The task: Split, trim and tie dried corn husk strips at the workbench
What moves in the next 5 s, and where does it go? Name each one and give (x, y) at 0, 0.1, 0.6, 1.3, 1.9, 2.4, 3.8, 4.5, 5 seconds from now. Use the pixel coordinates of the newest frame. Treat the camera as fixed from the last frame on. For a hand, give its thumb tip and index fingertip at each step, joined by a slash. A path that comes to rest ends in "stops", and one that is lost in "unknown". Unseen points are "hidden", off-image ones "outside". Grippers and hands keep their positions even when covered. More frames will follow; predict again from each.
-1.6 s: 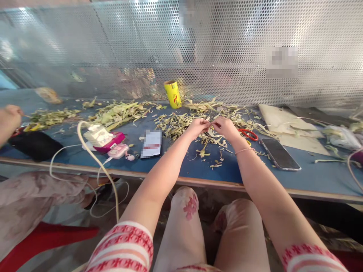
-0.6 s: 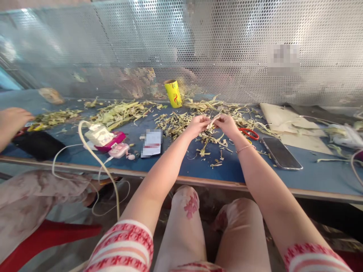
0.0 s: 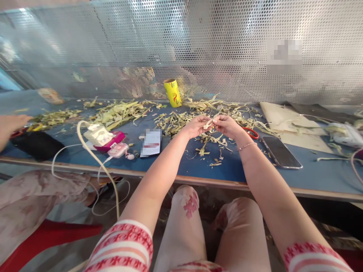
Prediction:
pale dried corn husk strip: (210, 122) (209, 123) (213, 131) (215, 126) (217, 130) (217, 128) (217, 126) (214, 130) (217, 132)

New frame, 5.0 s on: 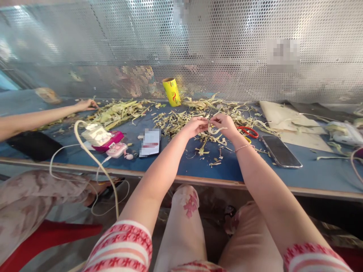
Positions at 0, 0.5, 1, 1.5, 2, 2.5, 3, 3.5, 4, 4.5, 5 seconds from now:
pale dried corn husk strip: (216, 131) (221, 133) (222, 132) (222, 133) (222, 133) (222, 133) (222, 126) (222, 129) (222, 128) (222, 128) (222, 124)
left hand: (208, 123)/(208, 120) (210, 127)/(210, 124) (213, 128)/(213, 124) (212, 125)/(212, 126) (212, 126)/(211, 129) (210, 128)/(209, 130) (211, 126)/(210, 128) (211, 126)/(210, 127) stops

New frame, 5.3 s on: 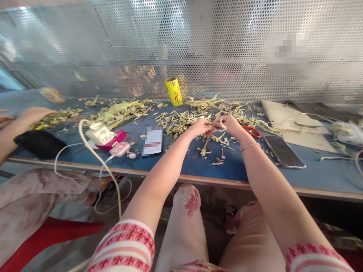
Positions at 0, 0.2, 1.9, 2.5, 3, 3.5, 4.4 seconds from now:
pale dried corn husk strip: (221, 127) (222, 126) (215, 122) (215, 119) (210, 114) (200, 108) (193, 107)
scissors with red and yellow handles: (251, 133) (251, 133) (242, 135) (241, 134) (239, 133) (236, 123) (220, 125)
left hand: (213, 128)/(213, 130) (212, 127)/(213, 130) (207, 123)/(207, 127) (207, 121)/(207, 125) (204, 118)/(206, 121) (201, 117)/(203, 118) (198, 114)/(200, 113)
right hand: (212, 124)/(213, 127) (213, 123)/(213, 125) (237, 127)/(241, 121) unknown

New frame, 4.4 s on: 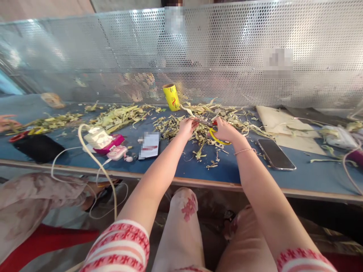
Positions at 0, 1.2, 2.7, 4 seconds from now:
pale dried corn husk strip: (189, 112) (202, 110) (207, 119) (209, 127)
scissors with red and yellow handles: (214, 129) (213, 129) (215, 128) (243, 137)
left hand: (194, 118)/(195, 118) (200, 120)/(203, 120) (201, 116)/(202, 118) (209, 128)/(209, 129)
right hand: (208, 134)/(212, 124) (205, 131)/(212, 125) (208, 125)/(215, 124) (209, 126)/(208, 127)

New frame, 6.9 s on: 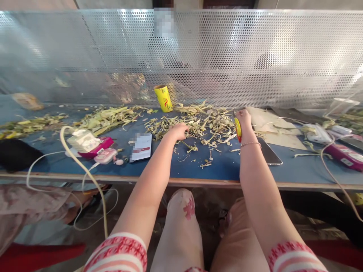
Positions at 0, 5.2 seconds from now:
scissors with red and yellow handles: (238, 126) (233, 134)
left hand: (182, 139)/(189, 133) (159, 125)/(161, 119)
right hand: (237, 113)/(236, 113) (209, 125)/(207, 126)

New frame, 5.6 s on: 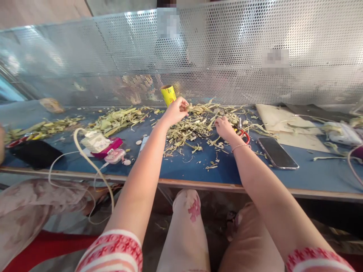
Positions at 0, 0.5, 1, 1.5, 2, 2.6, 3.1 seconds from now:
thin corn husk sliver: hidden hidden hidden (177, 109) (171, 108) (166, 113) hidden
left hand: (186, 114)/(187, 106) (175, 119)/(172, 116) unknown

